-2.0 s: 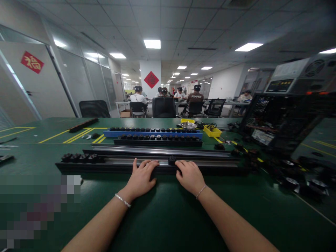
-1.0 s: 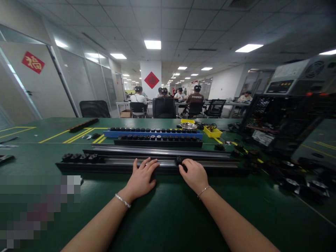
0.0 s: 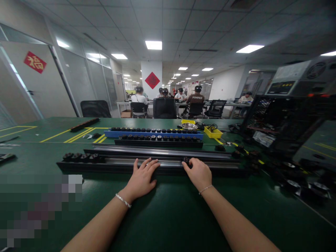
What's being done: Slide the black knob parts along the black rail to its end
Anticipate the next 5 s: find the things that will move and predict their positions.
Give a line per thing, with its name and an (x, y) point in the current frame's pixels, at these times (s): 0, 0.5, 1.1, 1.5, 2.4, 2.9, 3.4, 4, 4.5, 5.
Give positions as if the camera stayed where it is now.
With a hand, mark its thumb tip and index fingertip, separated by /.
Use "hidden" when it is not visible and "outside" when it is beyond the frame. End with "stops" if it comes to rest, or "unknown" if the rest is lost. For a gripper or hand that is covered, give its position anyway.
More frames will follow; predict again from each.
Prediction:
black knob part: (187, 162) (190, 161) (195, 161) (198, 162) (205, 161) (209, 161) (211, 161) (214, 161) (217, 161) (220, 161)
right hand: (184, 162)/(189, 167) (188, 162)/(191, 156) (193, 162)/(194, 159) (196, 161)/(197, 158) (203, 161)/(204, 157) (206, 162)/(207, 158) (209, 162)/(210, 158) (212, 162)/(213, 158) (215, 162)/(216, 158) (217, 162)/(218, 159)

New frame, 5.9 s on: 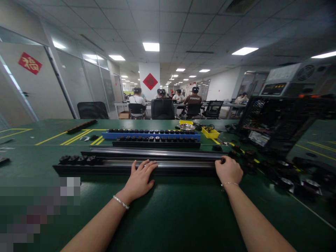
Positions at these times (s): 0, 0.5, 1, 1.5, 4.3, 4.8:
black knob part: (223, 161) (226, 161) (229, 161) (232, 162) hidden hidden
right hand: (220, 161)/(222, 158) (224, 161)/(227, 159) (227, 161)/(230, 159) (230, 161)/(233, 159) (237, 159)/(232, 157) (217, 162)/(217, 158)

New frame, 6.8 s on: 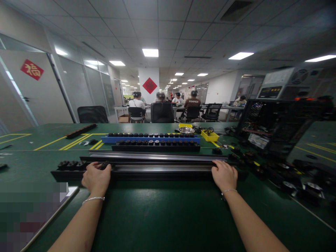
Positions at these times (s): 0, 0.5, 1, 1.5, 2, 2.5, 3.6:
black knob part: (102, 166) (105, 165) (108, 165) (108, 165) (109, 166) (112, 165) (119, 165)
left hand: (109, 164)/(98, 163) (111, 164)/(100, 162) (113, 164)/(102, 161) (113, 163)/(103, 162) (114, 163)/(104, 162) (117, 164)/(108, 160) (124, 164)/(115, 160)

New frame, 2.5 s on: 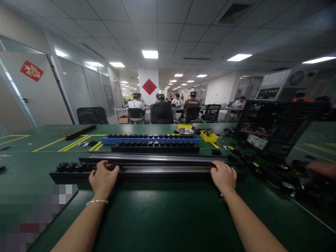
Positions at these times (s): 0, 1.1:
black knob part: (111, 167) (118, 166)
left hand: (116, 165)/(107, 162) (123, 165)/(114, 162)

